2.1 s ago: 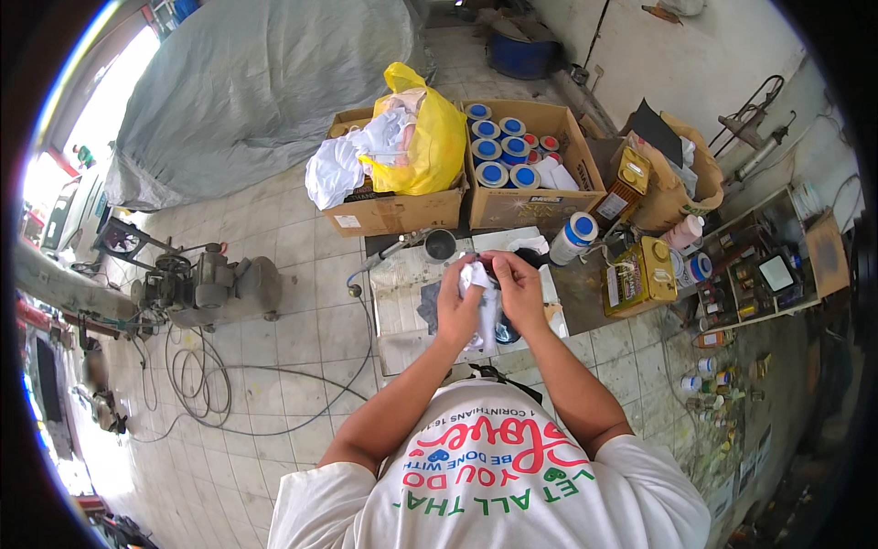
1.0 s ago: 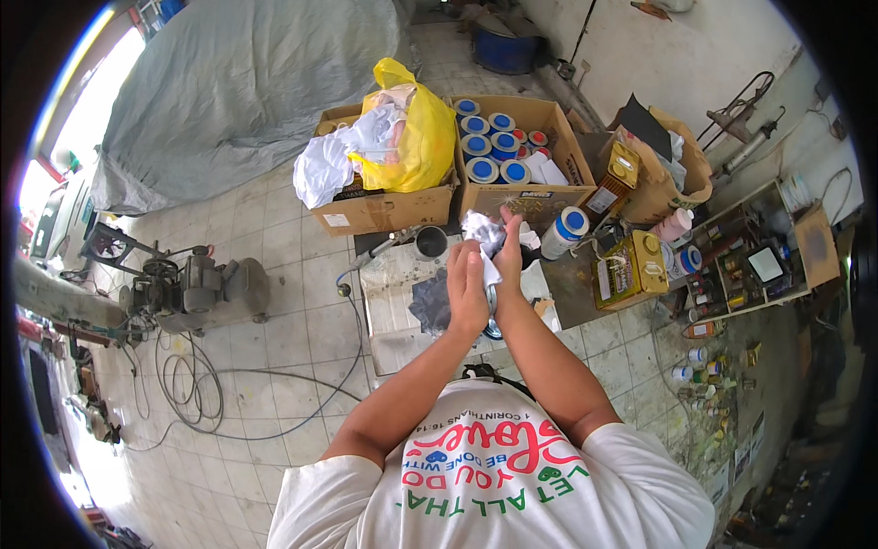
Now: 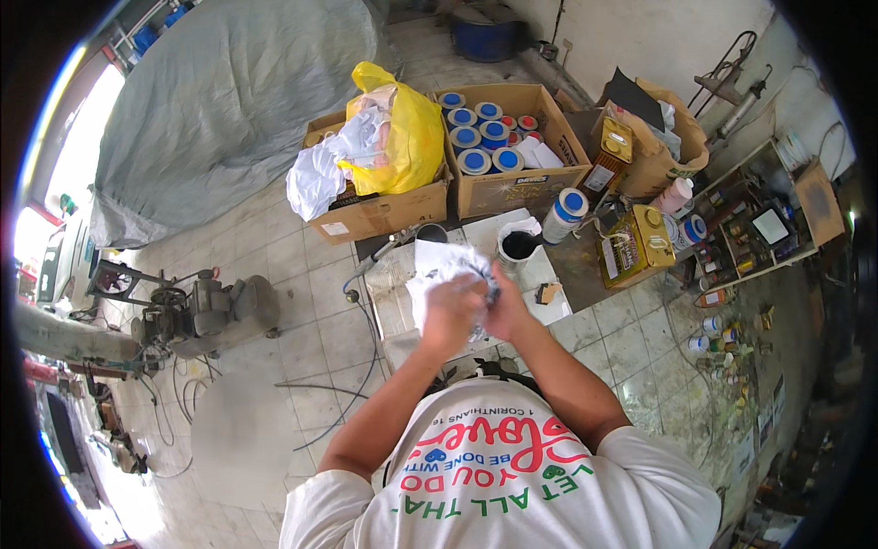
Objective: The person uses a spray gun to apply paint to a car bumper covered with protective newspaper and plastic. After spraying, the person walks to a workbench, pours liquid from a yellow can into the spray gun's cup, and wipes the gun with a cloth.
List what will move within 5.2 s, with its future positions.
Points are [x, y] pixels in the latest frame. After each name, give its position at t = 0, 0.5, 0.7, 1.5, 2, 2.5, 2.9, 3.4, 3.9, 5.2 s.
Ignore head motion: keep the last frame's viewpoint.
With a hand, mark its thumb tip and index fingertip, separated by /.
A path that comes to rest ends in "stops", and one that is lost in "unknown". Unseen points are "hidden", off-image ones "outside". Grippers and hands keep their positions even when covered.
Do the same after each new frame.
white wiping cloth: [447, 272] [438, 316] [421, 309] [441, 322] stops
metal spray gun with cup: [417, 237] [417, 237] [417, 237] [475, 271] [464, 309] [451, 299] [465, 308] [450, 303] [434, 278] [419, 249]
round silver cup lid: hidden hidden hidden hidden hidden hidden hidden hidden [460, 339] [441, 322]
left hand: [464, 299]/[467, 282] [400, 278]/[391, 263] [399, 256]/[392, 232] [458, 285]/[440, 286] [448, 312]/[435, 309] [444, 314]/[439, 310] [446, 310]/[433, 309] [441, 317]/[432, 320] [417, 284]/[408, 273] [414, 285]/[405, 275]
right hand: [498, 264]/[468, 273] [443, 304]/[447, 294] [418, 326]/[429, 311] [468, 338]/[470, 337] [494, 342]/[495, 342] [490, 345]/[491, 344] [492, 348]/[492, 348] [498, 343]/[493, 347] [475, 312]/[465, 324] [661, 264]/[678, 245]

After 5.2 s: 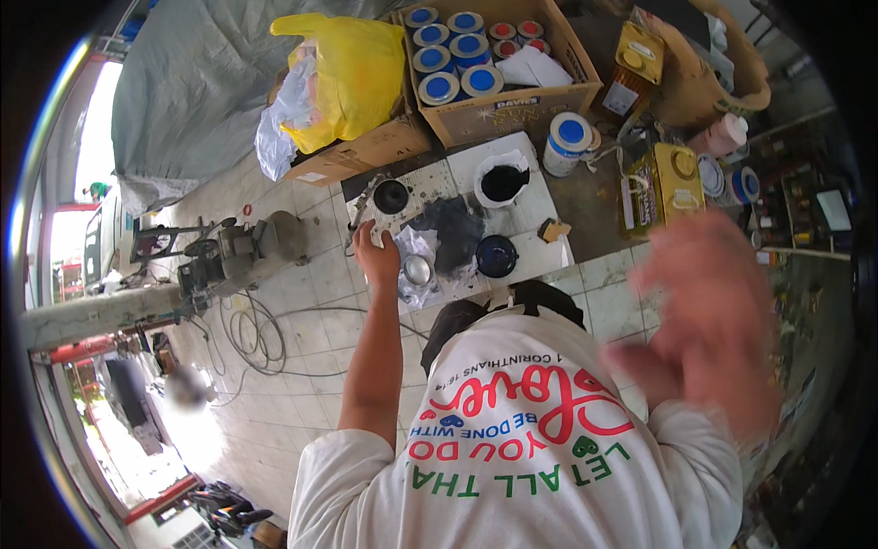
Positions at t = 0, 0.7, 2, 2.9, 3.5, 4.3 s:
tall white and blue can: [567, 143] [609, 185] [460, 248] [470, 235] [486, 229] [485, 217]
left hand: [383, 232]/[373, 221] [486, 245]/[479, 223] [402, 251]/[486, 256] [425, 265]/[482, 243] [441, 255]/[494, 239] [453, 254]/[492, 226]
right hand: [590, 310]/[638, 281] [646, 207]/[621, 157] [491, 190]/[465, 158] [502, 141]/[486, 126] [520, 139]/[505, 125] [554, 163]/[563, 157]

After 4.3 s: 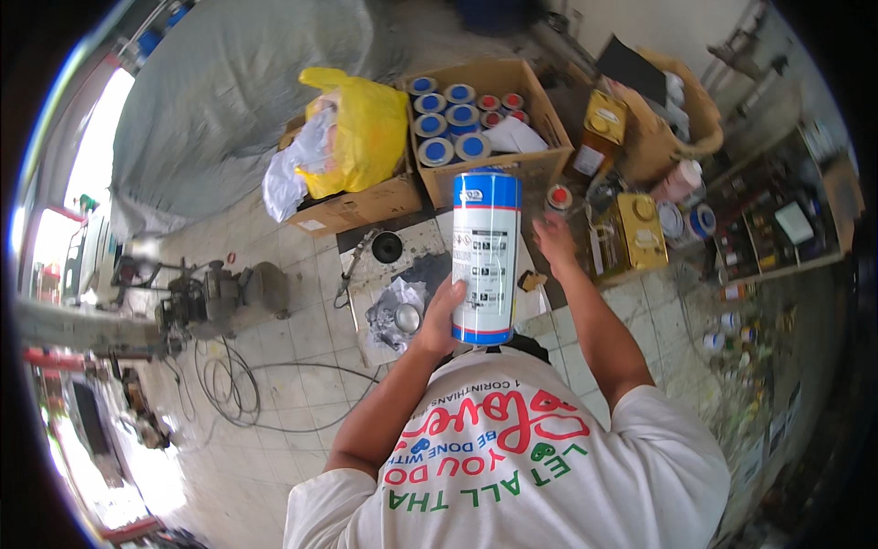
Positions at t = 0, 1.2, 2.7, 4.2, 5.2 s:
tall white and blue can: [484, 257] [455, 253] [445, 268] [546, 204] [476, 152]
small can with red cap: [557, 200] [549, 226] [531, 247] [561, 249] [561, 249]
left hand: [460, 283]/[490, 266] [422, 278]/[463, 263] [474, 312]/[463, 272] [465, 309]/[459, 293] [384, 273]/[406, 260]
right hand: [538, 219]/[545, 215] [576, 209]/[547, 181] [526, 262]/[539, 217] [524, 174]/[540, 146] [475, 138]/[500, 93]

